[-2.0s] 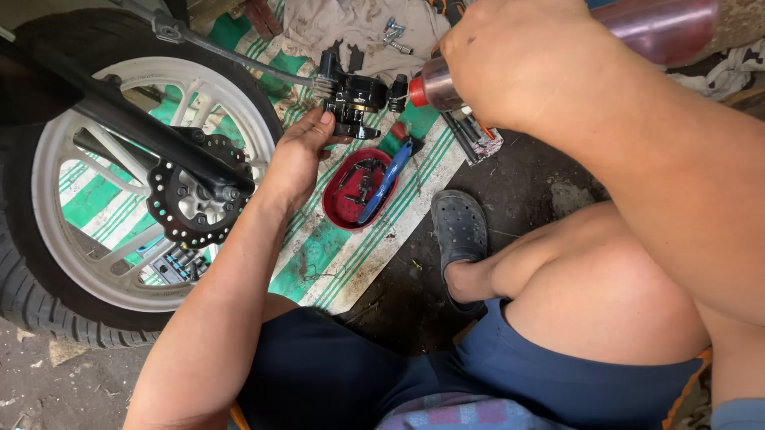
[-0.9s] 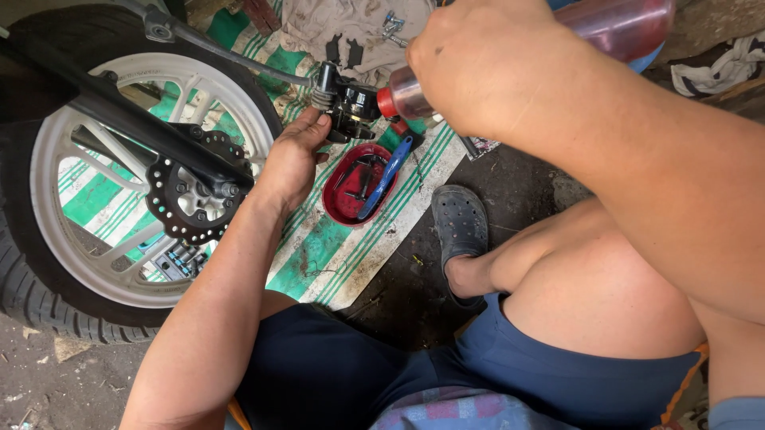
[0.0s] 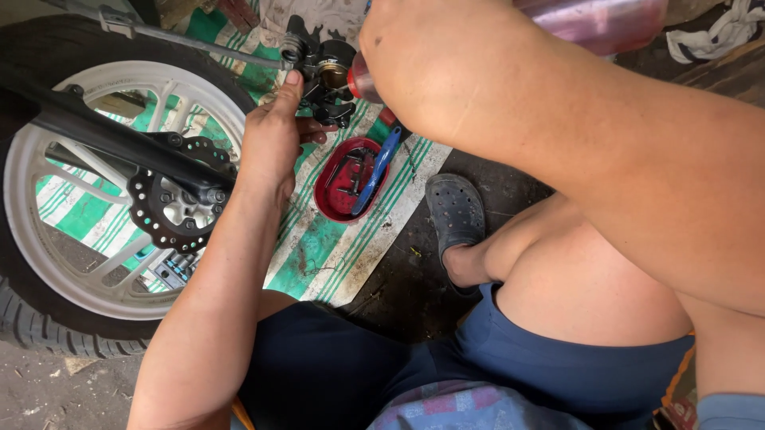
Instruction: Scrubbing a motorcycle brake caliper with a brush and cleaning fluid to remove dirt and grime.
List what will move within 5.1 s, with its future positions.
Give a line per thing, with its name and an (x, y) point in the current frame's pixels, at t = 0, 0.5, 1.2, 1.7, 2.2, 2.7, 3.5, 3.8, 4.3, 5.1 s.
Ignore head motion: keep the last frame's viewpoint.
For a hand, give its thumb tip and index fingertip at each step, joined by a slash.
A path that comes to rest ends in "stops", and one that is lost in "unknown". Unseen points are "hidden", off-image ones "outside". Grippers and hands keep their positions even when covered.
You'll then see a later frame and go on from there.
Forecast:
black brake caliper: (325, 68) (327, 66) (326, 64) (326, 75) (308, 73) (299, 75) (309, 77) (305, 77) (313, 93) (327, 75)
red-capped bottle of cleaning fluid: (538, 24) (397, 66) (406, 72) (498, 37) (503, 91) (501, 89) (520, 99) stops
blue-handled scrub brush: (379, 170) (379, 170) (379, 170) (379, 170) (379, 170) (379, 170) (379, 170) (369, 180) (402, 175) (351, 152)
left hand: (290, 74)/(313, 96) (291, 78)/(315, 89) (292, 84)/(317, 87) (290, 89)/(311, 98) (281, 88)/(277, 91) (279, 85)/(267, 92) (286, 89)/(288, 94) (274, 86)/(292, 99) (285, 98)/(295, 95) (302, 93)/(316, 96)
right hand: (411, 79)/(427, 79) (450, 88)/(434, 62) (467, 95)/(448, 69) (512, 45)/(502, 21) (503, 104)/(508, 65) (501, 98)/(514, 80) (495, 174)/(507, 164) (379, 164)/(376, 160) (420, 188)/(421, 175) (368, 181)/(360, 151)

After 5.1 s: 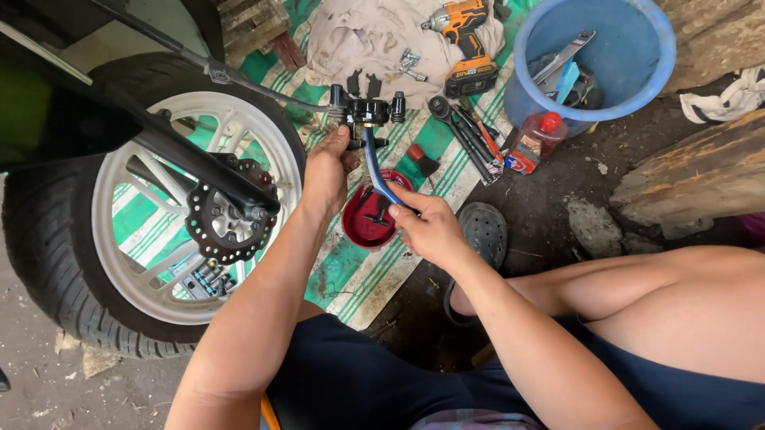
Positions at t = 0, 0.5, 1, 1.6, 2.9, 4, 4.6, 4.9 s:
black brake caliper: (365, 113) (360, 105) (363, 104) (369, 100) (365, 102) (370, 98) (368, 99) (361, 100)
blue-handled scrub brush: (380, 182) (380, 173) (385, 171) (399, 165) (392, 169) (392, 166) (398, 163) (382, 165)
right hand: (393, 207)/(388, 181) (398, 197)/(390, 171) (403, 194)/(395, 170) (417, 190)/(407, 168) (416, 182)/(407, 164) (398, 208)/(403, 172) (402, 195)/(402, 165) (398, 187)/(390, 163)

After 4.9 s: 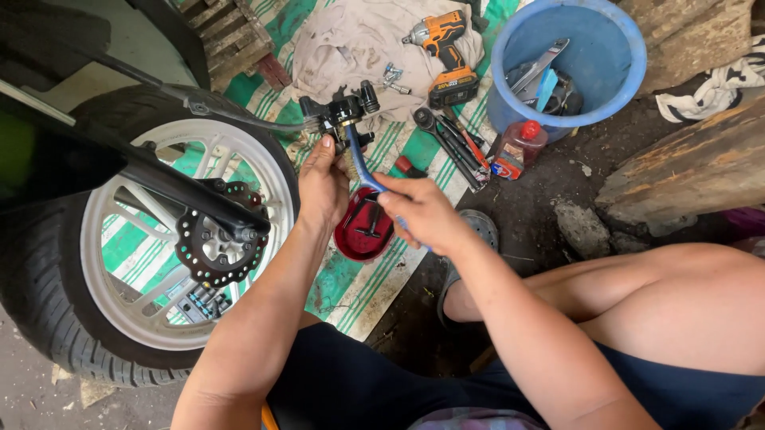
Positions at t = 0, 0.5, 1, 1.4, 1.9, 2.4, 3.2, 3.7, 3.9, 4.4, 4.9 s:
blue-handled scrub brush: (367, 178) (362, 178) (364, 179) (359, 182) (360, 180) (362, 181) (377, 167) (368, 175) (366, 179) (383, 160) (375, 158)
right hand: (384, 198)/(375, 175) (379, 199)/(370, 177) (385, 203)/(375, 183) (374, 203)/(366, 179) (379, 201)/(368, 177) (389, 194)/(377, 172) (397, 208)/(396, 166) (390, 190)/(378, 171) (385, 189)/(372, 171) (383, 190)/(388, 161) (384, 184)/(379, 158)

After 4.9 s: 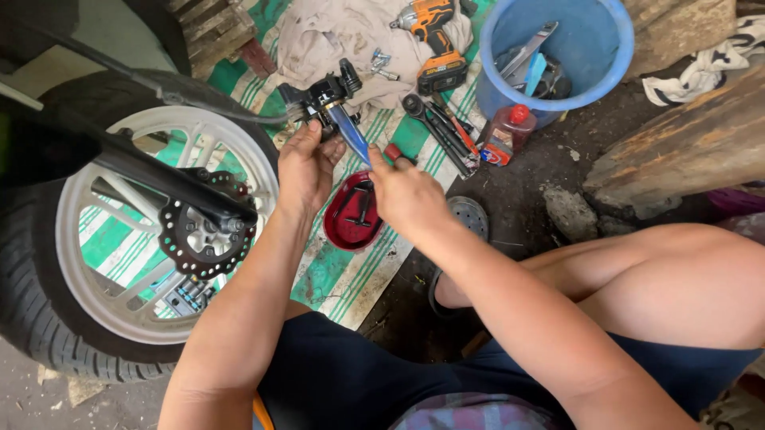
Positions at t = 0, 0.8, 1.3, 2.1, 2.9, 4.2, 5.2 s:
black brake caliper: (323, 98) (331, 109) (337, 105) (326, 106) (350, 123) (329, 131) (327, 126)
red-capped bottle of cleaning fluid: (507, 134) (507, 134) (507, 134) (507, 134) (487, 121) (426, 70) (372, 100)
blue-handled scrub brush: (361, 148) (387, 206) (378, 195) (379, 210) (373, 195) stops
left hand: (311, 121)/(318, 126) (302, 121)/(315, 136) (313, 119)/(321, 131) (294, 117)/(310, 138) (323, 136)/(332, 139) (313, 145)/(319, 152) (321, 159)/(329, 141)
right hand: (373, 176)/(368, 150) (405, 215)/(394, 203) (404, 206)/(394, 197) (406, 198)/(401, 183) (494, 139)/(509, 133) (474, 92)/(441, 54) (430, 99)/(396, 64)

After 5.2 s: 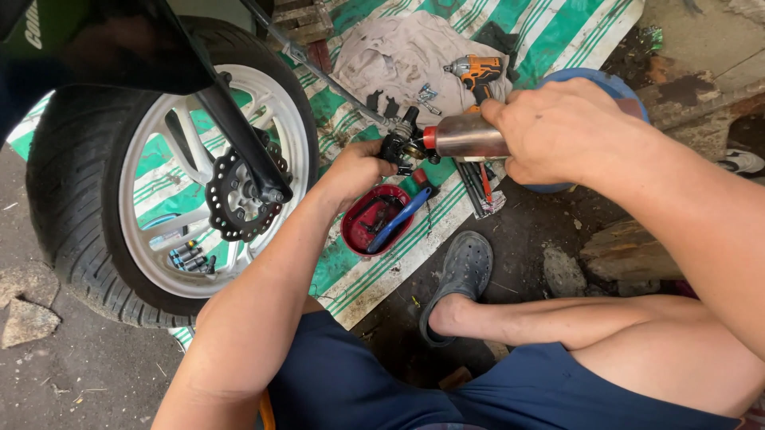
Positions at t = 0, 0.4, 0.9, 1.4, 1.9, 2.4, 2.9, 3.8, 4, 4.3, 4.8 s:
black brake caliper: (404, 143) (410, 142) (409, 138) (413, 141) (417, 146) (414, 138) (413, 142) (425, 139) (425, 140) (411, 137) (398, 143)
red-capped bottle of cleaning fluid: (493, 135) (503, 135) (500, 141) (507, 138) (512, 131) (520, 141) (523, 149) (546, 159) (540, 161) (573, 148) (524, 176)
left hand: (388, 169)/(399, 156) (388, 156)/(392, 145) (390, 149)/(394, 144) (394, 153)/(395, 147) (392, 155)/(389, 145) (392, 154)/(398, 144) (390, 149)/(393, 148) (400, 138)/(404, 150) (399, 139)/(403, 151) (379, 142)/(390, 144) (378, 142)/(386, 152)
right hand: (524, 153)/(503, 115) (534, 145)/(508, 112) (536, 148)/(513, 116) (541, 147)/(521, 112) (547, 140)/(528, 106) (558, 156)/(537, 119) (542, 163)/(529, 128) (557, 162)/(553, 129) (567, 176)/(551, 133) (594, 190)/(565, 131) (514, 199)/(519, 171)

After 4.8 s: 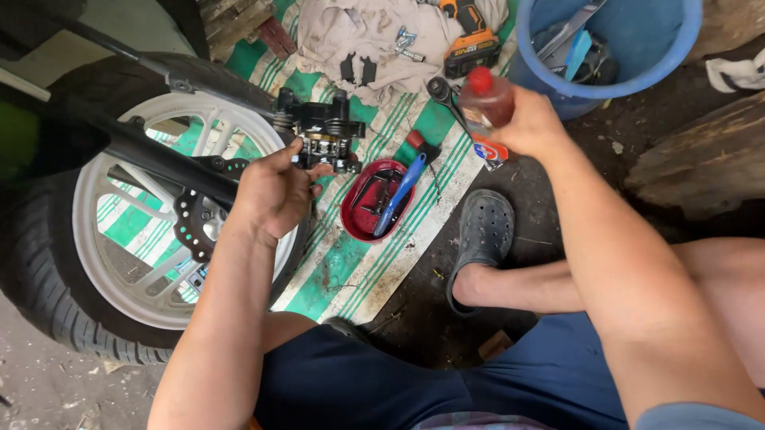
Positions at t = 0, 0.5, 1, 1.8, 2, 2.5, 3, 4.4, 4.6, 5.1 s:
black brake caliper: (320, 129) (303, 136) (307, 140) (321, 139) (304, 142) (326, 139) (328, 143) (327, 137) (333, 145) (338, 150)
red-capped bottle of cleaning fluid: (488, 116) (520, 120) (498, 118) (516, 127) stops
blue-handled scrub brush: (402, 192) (402, 192) (402, 192) (381, 211) (381, 218) (394, 209) (365, 207) (396, 194) (391, 195) (383, 194)
left hand: (294, 136)/(313, 143) (282, 142)/(289, 151) (291, 140)/(287, 140) (291, 148)/(301, 149) (275, 146)/(295, 157) (297, 151)/(306, 150) (300, 154)/(314, 153) (293, 149)/(302, 144) (297, 152)/(306, 147) (301, 153)/(308, 146)
right hand: (492, 141)/(491, 105) (509, 139)/(532, 118) (486, 134)/(506, 117) (397, 193)/(392, 186) (387, 197)/(387, 194) (404, 218)/(397, 201) (374, 232)/(370, 205) (404, 202)/(395, 185) stops

